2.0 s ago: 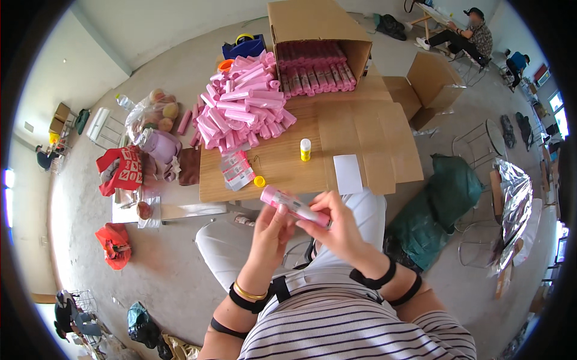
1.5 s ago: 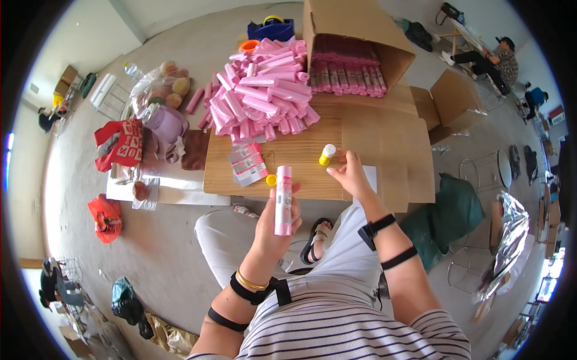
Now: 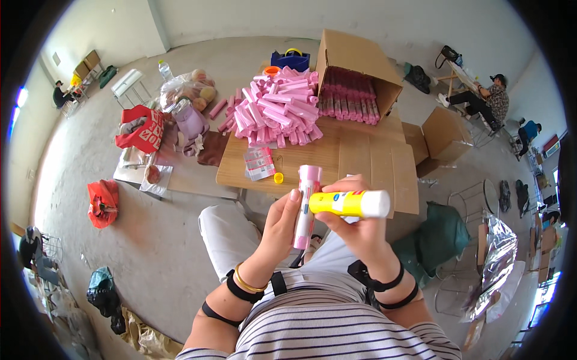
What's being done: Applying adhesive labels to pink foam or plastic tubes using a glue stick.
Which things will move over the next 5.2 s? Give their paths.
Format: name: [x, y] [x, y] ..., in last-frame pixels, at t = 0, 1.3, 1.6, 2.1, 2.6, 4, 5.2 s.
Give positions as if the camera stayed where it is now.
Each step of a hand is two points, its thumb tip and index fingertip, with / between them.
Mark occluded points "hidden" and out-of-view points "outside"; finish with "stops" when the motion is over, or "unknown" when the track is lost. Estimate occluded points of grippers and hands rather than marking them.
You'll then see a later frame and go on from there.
pink roll with printed label: [307, 206] [301, 198] [325, 218] [343, 226] [455, 193] hidden hidden
yellow and white glue stick: [349, 203] [325, 165] stops
left hand: [290, 190]/[313, 187] [290, 184]/[311, 194] [316, 202]/[330, 218] [334, 210]/[345, 219] [308, 196]/[328, 206] [261, 197]/[266, 197] [246, 116]/[228, 119]
right hand: [318, 213]/[331, 191] [329, 185]/[324, 180] [331, 203]/[318, 202] [350, 211]/[335, 201] [440, 198]/[436, 182] [328, 111]/[331, 107] [334, 206]/[326, 208]

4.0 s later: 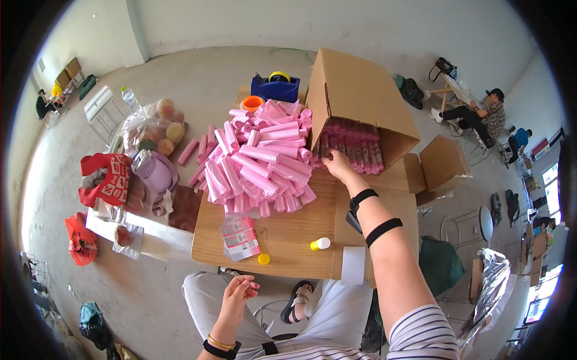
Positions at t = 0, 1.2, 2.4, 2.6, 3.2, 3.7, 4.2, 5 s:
pink plastic roll: hidden hidden [300, 321] [316, 340] [353, 359] [343, 354] [346, 358] [339, 357]
left hand: [246, 280]/[251, 279] [220, 168]/[199, 170] [297, 329]/[287, 305] [309, 350]/[302, 328] outside outside outside/[315, 355] [317, 359]/[315, 353]
right hand: [320, 157]/[324, 151] [329, 293]/[321, 294] [326, 321]/[310, 315] [344, 342]/[324, 332] [377, 347]/[356, 340] [374, 345]/[353, 344] [371, 357]/[357, 346] [363, 358]/[354, 345]

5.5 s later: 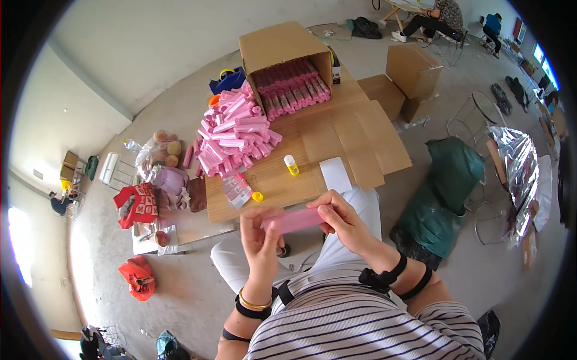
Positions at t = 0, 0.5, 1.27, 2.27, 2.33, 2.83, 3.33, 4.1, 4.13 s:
pink plastic roll: [294, 220] [321, 222] [379, 180] [345, 162] [345, 163] [317, 193] [293, 204] [301, 202] [302, 202]
white-backed paper label: [335, 175] [335, 175] [335, 174] [342, 151] [342, 150] [309, 176] [287, 194] [295, 199] [295, 201]
left hand: [277, 221]/[264, 204] [310, 214]/[313, 214] [334, 184]/[334, 191] [336, 174]/[337, 157] [334, 178]/[337, 158] [319, 200]/[316, 190] [296, 206]/[300, 199] [286, 206]/[289, 198] [283, 207]/[286, 200]
right hand: [323, 208]/[311, 210] [338, 223]/[335, 214] [392, 185]/[388, 182] [363, 173]/[361, 159] [362, 175]/[360, 160] [342, 202]/[338, 183] [323, 212]/[329, 195] [319, 204]/[318, 193] [321, 204]/[320, 193]

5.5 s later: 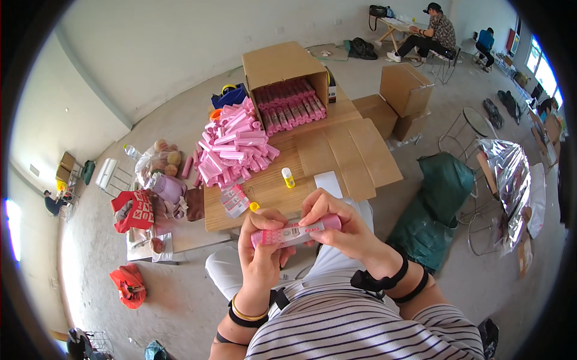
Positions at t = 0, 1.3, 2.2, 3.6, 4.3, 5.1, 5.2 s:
yellow and white glue stick: [288, 177] [288, 177] [288, 177] [288, 177] [296, 169] [294, 181] [291, 200]
pink plastic roll: [297, 232] [292, 239] [294, 235] [271, 202] [252, 210] [261, 232] [258, 231]
white-backed paper label: [293, 233] [289, 238] [292, 236] [272, 202] [253, 210] [261, 232] [258, 232]
left hand: [275, 234]/[274, 226] [258, 235]/[273, 241] [286, 245]/[281, 236] [267, 204]/[266, 196] [240, 205]/[261, 195] [249, 225]/[264, 210] [247, 225]/[265, 210]
right hand: [313, 235]/[309, 227] [310, 252]/[305, 241] [313, 238]/[309, 226] [288, 213]/[294, 208] [286, 180]/[287, 177] [266, 206]/[267, 186] [263, 216]/[262, 196]

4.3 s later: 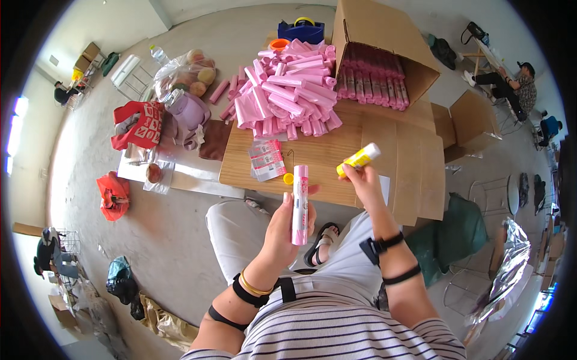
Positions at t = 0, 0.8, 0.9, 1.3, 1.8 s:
yellow and white glue stick: [358, 159] [396, 245] [379, 268] [338, 266] [349, 164]
pink plastic roll: [300, 204] [312, 257] [308, 255] [305, 236] [275, 203]
white-backed paper label: [300, 205] [312, 257] [308, 256] [304, 236] [275, 204]
left hand: [287, 193]/[317, 187] [304, 250]/[325, 226] [302, 249]/[327, 228] [287, 222]/[312, 205] [264, 194]/[293, 184]
right hand: [344, 169]/[345, 164] [347, 249]/[365, 226] [336, 260]/[352, 239] [312, 264]/[320, 245] [338, 170]/[344, 165]

